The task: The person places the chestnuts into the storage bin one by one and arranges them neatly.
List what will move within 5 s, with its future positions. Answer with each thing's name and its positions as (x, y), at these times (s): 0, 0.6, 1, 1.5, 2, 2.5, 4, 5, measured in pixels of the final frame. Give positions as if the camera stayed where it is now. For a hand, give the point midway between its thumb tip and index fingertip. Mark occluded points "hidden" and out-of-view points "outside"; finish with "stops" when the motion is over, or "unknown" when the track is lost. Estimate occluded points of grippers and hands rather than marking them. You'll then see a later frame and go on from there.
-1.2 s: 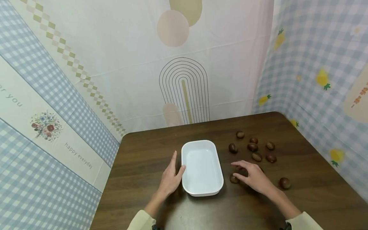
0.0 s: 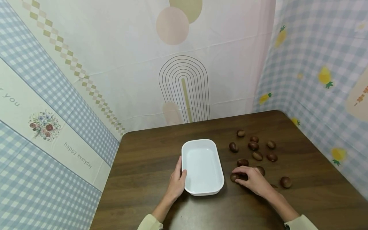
brown chestnut: (235, 178) (235, 173) (230, 165) (218, 162) (207, 165) (197, 171) (194, 186) (194, 186)
right hand: (235, 176) (235, 171) (230, 164) (219, 162) (208, 165) (198, 170) (195, 182) (233, 157)

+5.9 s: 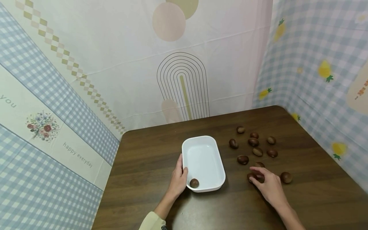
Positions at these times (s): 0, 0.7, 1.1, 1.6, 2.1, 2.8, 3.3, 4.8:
brown chestnut: (252, 178) (251, 180) (250, 182) (246, 183) (233, 166) (199, 160) (192, 168) (193, 174)
right hand: (251, 173) (249, 180) (249, 181) (247, 182) (232, 165) (199, 160) (193, 168) (195, 165)

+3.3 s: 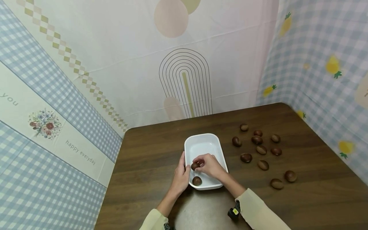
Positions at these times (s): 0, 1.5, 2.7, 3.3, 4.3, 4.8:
brown chestnut: (263, 165) (263, 165) (263, 165) (263, 165) (260, 166) (254, 167)
right hand: (195, 166) (198, 163) (261, 157) (262, 161) (261, 164) (254, 166)

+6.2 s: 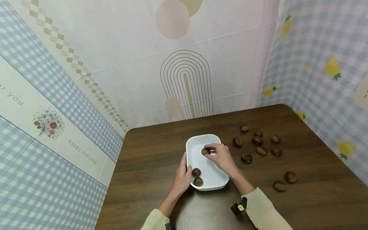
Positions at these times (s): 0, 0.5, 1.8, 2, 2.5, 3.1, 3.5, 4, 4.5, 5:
brown chestnut: (205, 152) (199, 155) (196, 162) stops
right hand: (206, 151) (199, 154) (197, 162) (197, 162) (197, 162) (198, 159) (209, 143) (236, 141) (248, 152) (247, 156)

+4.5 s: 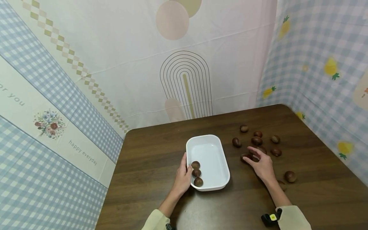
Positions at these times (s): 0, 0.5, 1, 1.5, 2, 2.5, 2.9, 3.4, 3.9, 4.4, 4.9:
dark brown chestnut: (246, 158) (246, 157) (246, 158) (244, 162) (242, 161) (238, 152) (226, 147) (210, 143) (199, 145) (196, 149) (195, 154)
right hand: (247, 152) (247, 155) (247, 157) (245, 161) (243, 160) (239, 152) (227, 146) (212, 143) (200, 144) (197, 148) (195, 153)

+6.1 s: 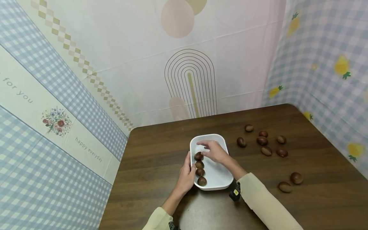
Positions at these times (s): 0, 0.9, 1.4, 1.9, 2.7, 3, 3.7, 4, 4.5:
dark brown chestnut: (241, 142) (241, 142) (242, 142) (242, 142) (241, 147) (240, 147) (228, 138) (219, 137) (205, 139)
right hand: (201, 148) (239, 134) (242, 139) (242, 141) (243, 146) (241, 146) (229, 137) (220, 136) (206, 138)

